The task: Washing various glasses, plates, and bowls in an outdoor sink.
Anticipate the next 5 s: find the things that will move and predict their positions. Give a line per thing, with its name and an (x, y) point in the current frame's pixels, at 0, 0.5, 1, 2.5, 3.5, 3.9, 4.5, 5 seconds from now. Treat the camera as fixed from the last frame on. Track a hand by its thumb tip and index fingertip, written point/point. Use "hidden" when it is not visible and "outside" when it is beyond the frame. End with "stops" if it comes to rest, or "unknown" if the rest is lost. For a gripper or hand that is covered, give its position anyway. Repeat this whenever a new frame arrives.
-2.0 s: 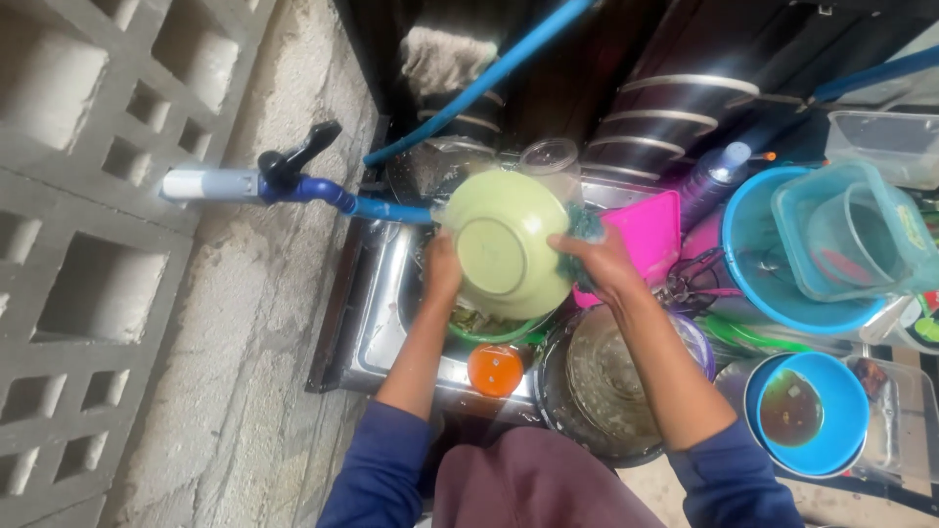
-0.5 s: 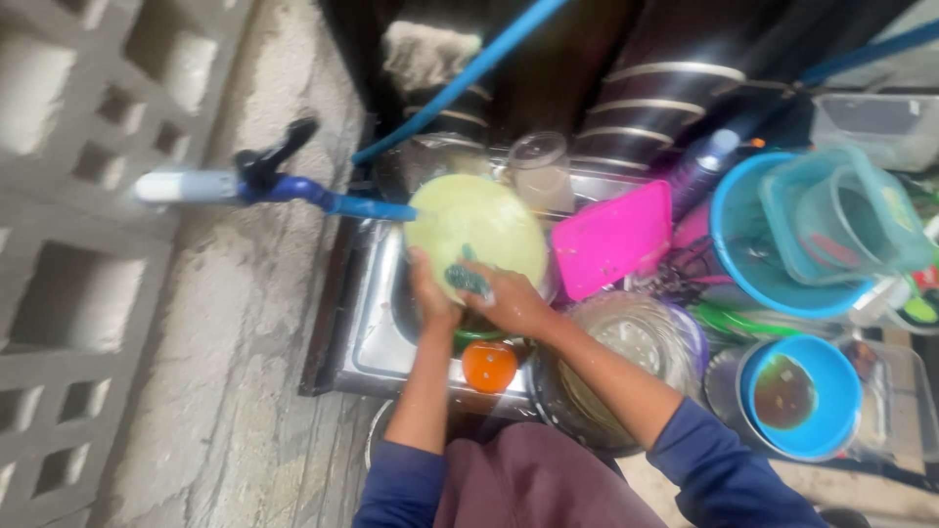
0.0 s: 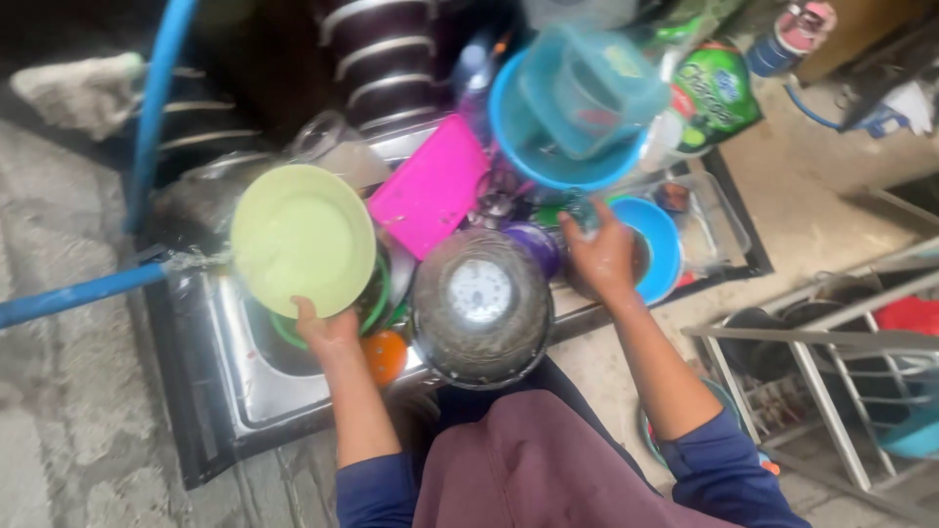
pale green plate: (302, 241) (279, 259) (306, 279) (284, 258) (260, 242) (269, 248) (255, 266) (338, 226)
teal scrubbing pad: (581, 214) (688, 187) (681, 223) stops
left hand: (292, 295)/(302, 273) (258, 314)/(260, 293) (251, 333)/(268, 308) (226, 292)/(244, 283) (196, 279)/(210, 259) (203, 281)/(215, 263) (186, 307)/(200, 286) (249, 188)/(271, 188)
right hand: (561, 218)/(582, 197) (627, 216)/(647, 184) (291, 301)/(270, 249) (222, 282)/(204, 241) (195, 291)/(169, 266) (196, 280)/(174, 253) (250, 214)/(254, 190) (362, 163)/(372, 175)

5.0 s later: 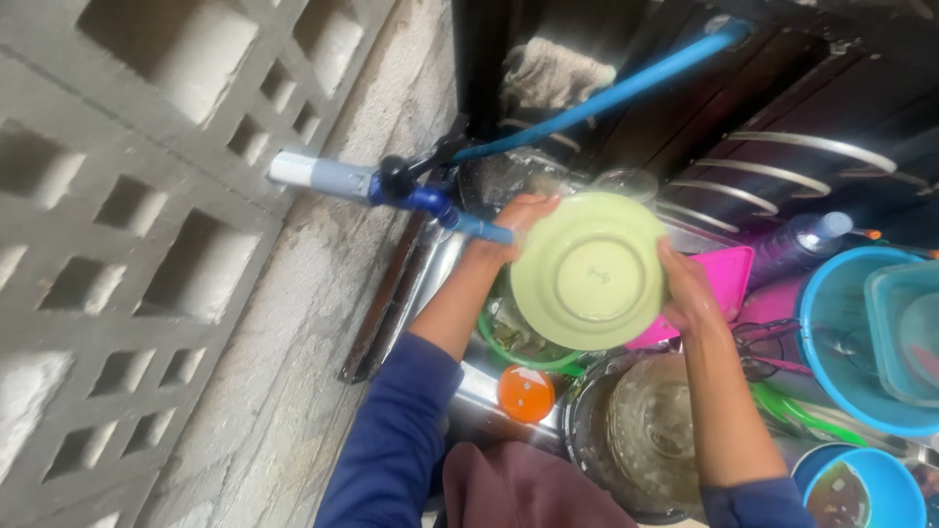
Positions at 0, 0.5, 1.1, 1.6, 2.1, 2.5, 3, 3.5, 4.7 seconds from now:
pale green plate: (591, 271) (644, 291) (532, 273) (552, 258) (511, 246) (546, 250) (523, 262) (550, 264) (517, 238)
left hand: (556, 195)/(568, 205) (586, 209)/(575, 214) (482, 252)/(491, 247) (497, 241)/(506, 232) (443, 245)/(456, 233) (475, 253)/(486, 248) (474, 274)/(474, 244) (497, 270)/(498, 246) (471, 239)/(467, 228)
right hand: (660, 240)/(646, 249) (735, 270)/(707, 270) (528, 245)/(537, 216) (515, 235)/(517, 208) (480, 304)/(468, 263) (592, 246)/(574, 242) (545, 297)/(544, 264) (604, 266)/(606, 267) (555, 252)/(541, 258)

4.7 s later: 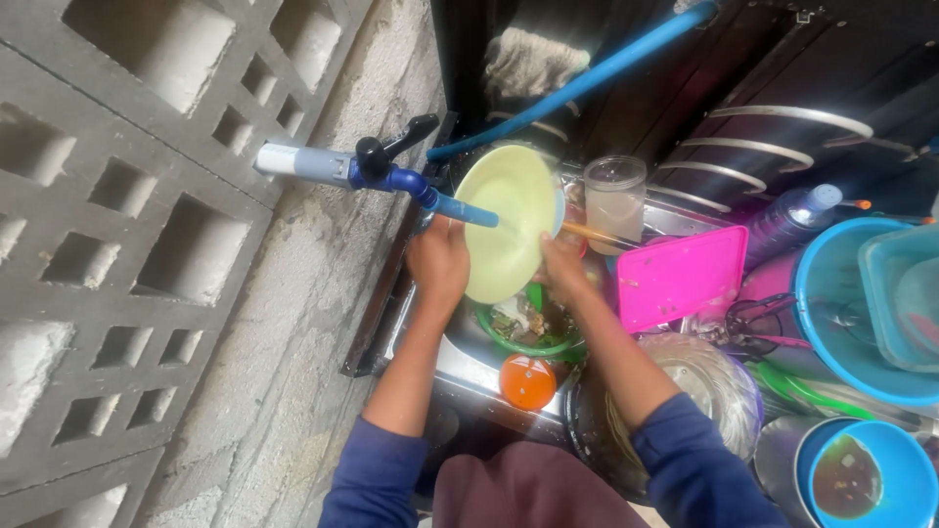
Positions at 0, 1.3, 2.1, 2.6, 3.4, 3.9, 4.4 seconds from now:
pale green plate: (506, 223) (526, 253) (527, 258) (494, 248) (389, 349) (389, 357) (545, 256)
left hand: (458, 222)/(455, 212) (459, 245)/(477, 241) (462, 265)/(478, 262) (467, 274)/(454, 239) (353, 405)/(332, 366) (362, 407)/(342, 372) (490, 269)/(476, 253)
right hand: (546, 237)/(534, 244) (484, 280)/(493, 236) (581, 235)/(582, 235) (538, 239)/(532, 244) (487, 119)/(479, 154) (525, 199)/(521, 213) (612, 231)/(606, 227)

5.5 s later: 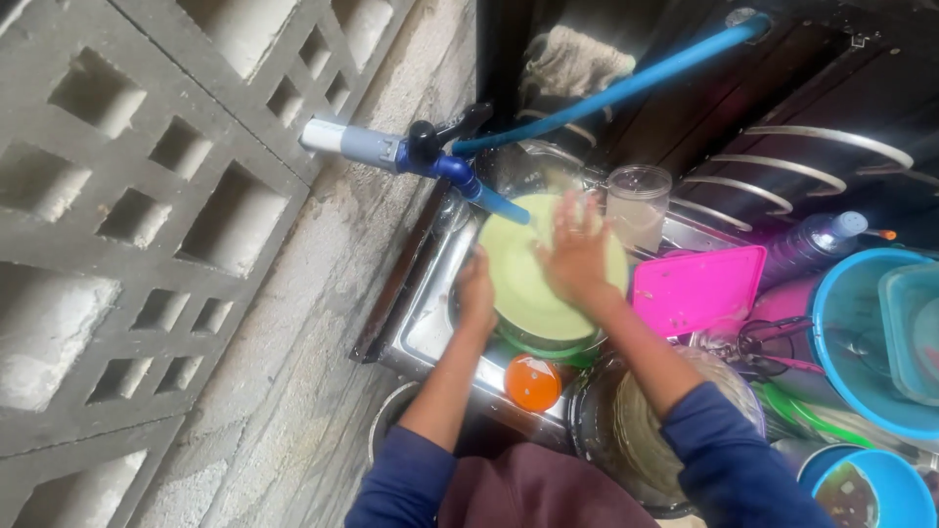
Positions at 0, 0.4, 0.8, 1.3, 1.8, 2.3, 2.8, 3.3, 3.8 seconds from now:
pale green plate: (552, 267) (490, 231) (594, 245) (523, 278) (518, 242) (604, 247) (643, 237) (754, 301) outside
left hand: (473, 248)/(489, 248) (448, 232)/(449, 220) (546, 256)/(516, 232) (461, 263)/(479, 261) (459, 259)/(464, 243) (434, 169)/(404, 142) (461, 111)/(428, 119) (637, 298)/(643, 269) (849, 498)/(820, 442)
right hand: (527, 253)/(547, 211) (546, 256)/(553, 244) (641, 227)/(655, 267) (535, 239)/(552, 223) (555, 262)/(578, 233) (642, 252)/(646, 244) (669, 268)/(690, 231) (776, 372)/(825, 346) outside

